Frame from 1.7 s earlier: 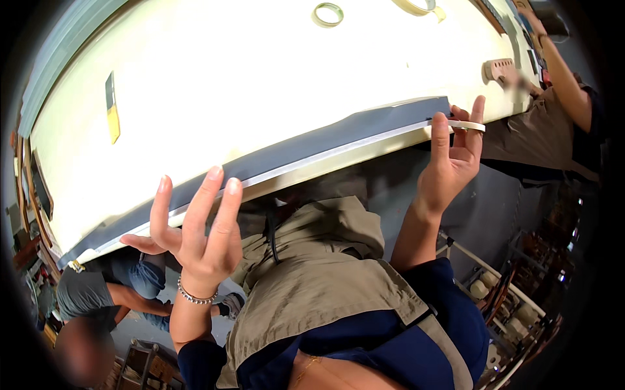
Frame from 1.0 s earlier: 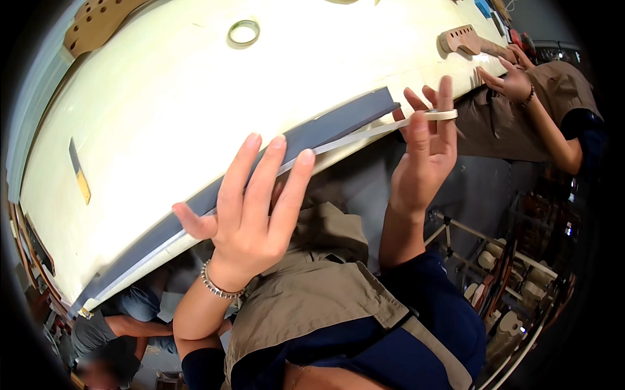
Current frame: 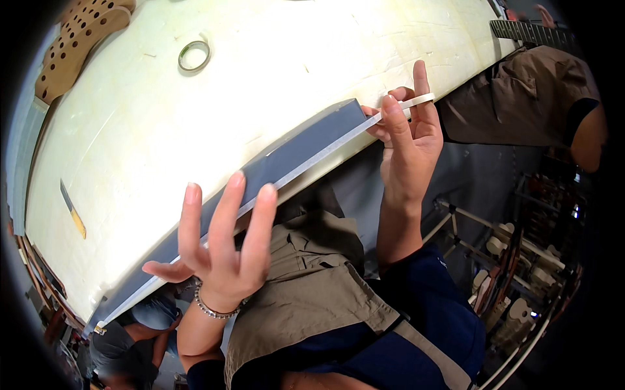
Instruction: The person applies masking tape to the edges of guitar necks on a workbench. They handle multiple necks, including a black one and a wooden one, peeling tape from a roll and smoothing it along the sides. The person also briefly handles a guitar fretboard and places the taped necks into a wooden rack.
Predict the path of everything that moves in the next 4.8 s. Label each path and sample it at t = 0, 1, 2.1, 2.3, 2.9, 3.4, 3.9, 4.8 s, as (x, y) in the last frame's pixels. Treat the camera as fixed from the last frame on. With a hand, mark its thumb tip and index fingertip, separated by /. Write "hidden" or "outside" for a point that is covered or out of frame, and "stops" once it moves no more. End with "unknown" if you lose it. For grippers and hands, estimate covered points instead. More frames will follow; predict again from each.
black guitar neck: (234, 185) (246, 368) hidden (133, 305) (132, 265) (120, 293) (152, 241) (173, 233)
small narrow masking tape roll: (417, 100) (358, 201) hidden hidden (161, 261) (158, 285) (464, 68) (475, 74)
left hand: (259, 201)/(266, 186) (269, 327)/(297, 327) unknown
right hand: (387, 100)/(412, 68) (356, 223)/(327, 153) unknown

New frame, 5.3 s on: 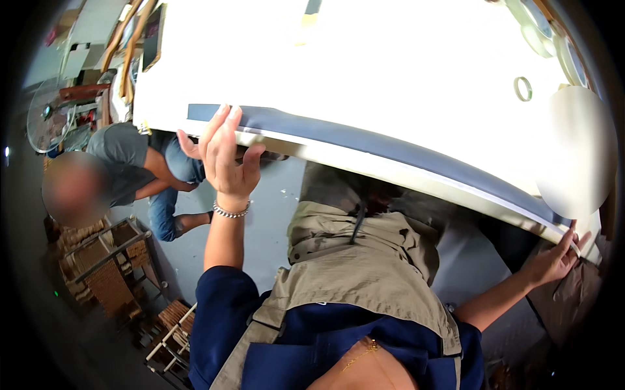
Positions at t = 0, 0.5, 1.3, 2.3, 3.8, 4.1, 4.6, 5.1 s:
black guitar neck: (391, 149) (390, 144) (398, 151) (455, 173) (376, 118) (385, 124) (406, 124) (419, 133)
small narrow masking tape roll: (576, 250) (588, 261) (577, 251) (571, 249) (544, 210) (545, 208) (545, 209) (547, 238)
blade with yellow handle: (309, 19) (309, 19) (309, 19) (309, 19) (309, 19) (308, 7) (472, 178) (465, 171)
left hand: (262, 145)/(234, 115) (247, 136)/(221, 113) (265, 149)/(257, 122) (426, 189)/(429, 172) (357, 27)/(332, 10) outside (477, 185)/(483, 123) (474, 179)/(476, 122)
right hand: (569, 234)/(580, 228) (590, 258)/(592, 239) (571, 234)/(584, 231) (566, 228)/(588, 237) (529, 178)/(574, 195) (527, 172)/(575, 188) (522, 166)/(570, 181) (509, 211)/(548, 209)

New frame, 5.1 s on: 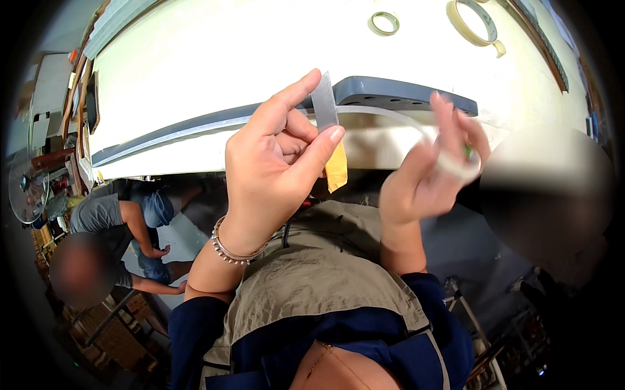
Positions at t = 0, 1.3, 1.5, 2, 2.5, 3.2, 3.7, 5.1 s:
black guitar neck: (244, 116) (205, 119) (197, 121) (198, 122) (203, 109) (112, 32) (139, 14) (122, 20)
small narrow masking tape roll: (459, 161) (497, 117) stops
blade with yellow handle: (330, 132) (197, 50) stops
left hand: (331, 134)/(312, 79) (324, 125)/(320, 83) (324, 126)/(318, 87) (250, 124)/(239, 89) (92, 151)/(84, 132) (122, 37)/(111, 21) (154, 30)/(122, 26) (144, 17)/(105, 19)
right hand: (371, 149)/(428, 122) (397, 92)/(406, 94) (397, 89)/(405, 92) (419, 90)/(418, 90) (385, 127)/(409, 84) outside outside unknown

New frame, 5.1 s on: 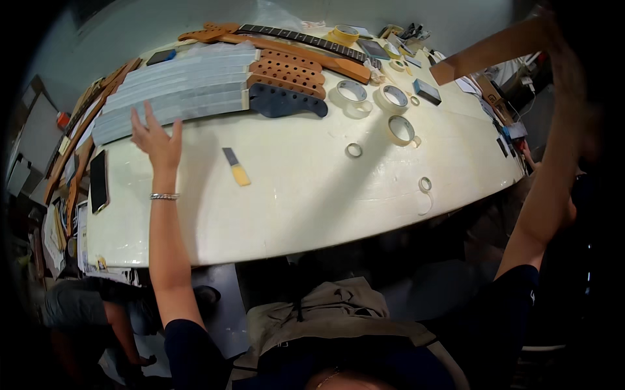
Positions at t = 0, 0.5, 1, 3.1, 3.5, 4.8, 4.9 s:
wooden guitar neck with dark fretboard: (498, 49) (303, 218) (259, 210) (274, 218) stops
wide masking tape roll: (352, 94) (352, 94) (352, 94) (419, 197) (415, 190) (398, 195) (396, 194)
left hand: (182, 119)/(151, 100) (248, 231)/(266, 194) (224, 233)/(216, 198) (117, 235)/(116, 235) (116, 224)/(110, 219) (119, 237)/(110, 219) (118, 237)/(109, 219)
right hand: (531, 17)/outside (429, 200)/(406, 191) (340, 201)/(322, 213) (416, 197)/(412, 176) (394, 191)/(401, 172) (370, 194)/(377, 186) (367, 195)/(376, 184)

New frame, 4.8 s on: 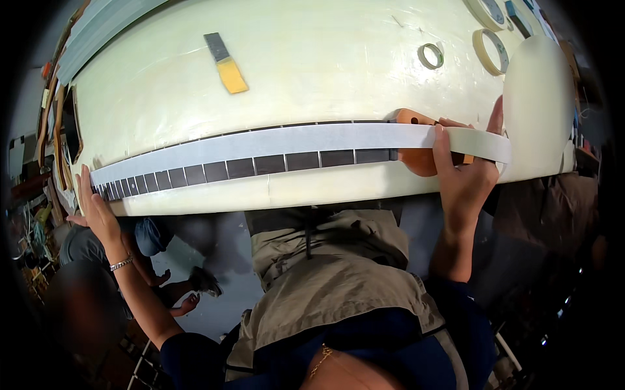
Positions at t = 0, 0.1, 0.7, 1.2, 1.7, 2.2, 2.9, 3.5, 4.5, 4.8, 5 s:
blade with yellow handle: (226, 63) (226, 63) (226, 63) (212, 50) (362, 148) (362, 146) (256, 42) (248, 47) stops
wide masking tape roll: (478, 144) (477, 143) (471, 136) (476, 140) (479, 144) (478, 142) (487, 187) (520, 172) (484, 146) (481, 151) (483, 157)
left hand: (95, 191)/(86, 169) (95, 190)/(85, 169) (253, 189)/(208, 128) (218, 61)/(194, 68) (367, 158)/(344, 113) (377, 155)/(361, 107) (325, 79)/(299, 52) (96, 194)/(96, 196) (99, 173)/(98, 174) (91, 177)/(83, 175) (112, 199)/(87, 182)
right hand: (442, 129)/(455, 121) (437, 129)/(456, 118) (434, 123)/(467, 91) (417, 124)/(448, 90) (418, 144)/(445, 90) (420, 144)/(440, 91) (442, 167)/(474, 147) (540, 178)/(538, 136) (461, 125)/(487, 99) (455, 129)/(492, 101) (457, 133)/(499, 109)

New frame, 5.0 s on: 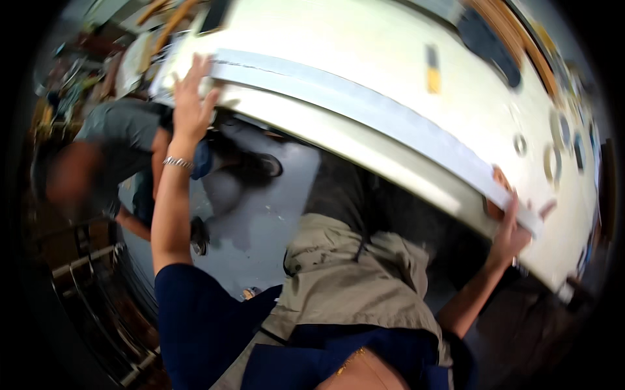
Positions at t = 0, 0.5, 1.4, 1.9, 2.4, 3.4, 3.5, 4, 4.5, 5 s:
blade with yellow handle: (433, 68) (433, 68) (410, 57) (465, 184) (458, 182) (408, 57) stops
wide masking tape roll: (528, 220) (522, 212) (521, 203) (522, 204) (519, 204) (541, 230) (527, 208) (509, 181) (505, 182) (493, 170)
left hand: (219, 89)/(208, 57) (218, 97)/(206, 59) (416, 54)/(391, 48) (474, 189)/(476, 153) (474, 187)/(474, 156) (243, 87)/(242, 92) (215, 76)/(213, 80) (209, 65)/(198, 51) (203, 61)/(187, 37) (277, 105)/(251, 60)
right hand: (516, 202)/(544, 199) (502, 190)/(542, 188) (500, 192)/(523, 174) (497, 196)/(520, 174) (495, 191)/(508, 173) (553, 241)/(560, 211) (521, 198)/(540, 178) (484, 160)/(484, 155) (483, 163)/(483, 157) (468, 154)/(483, 136)

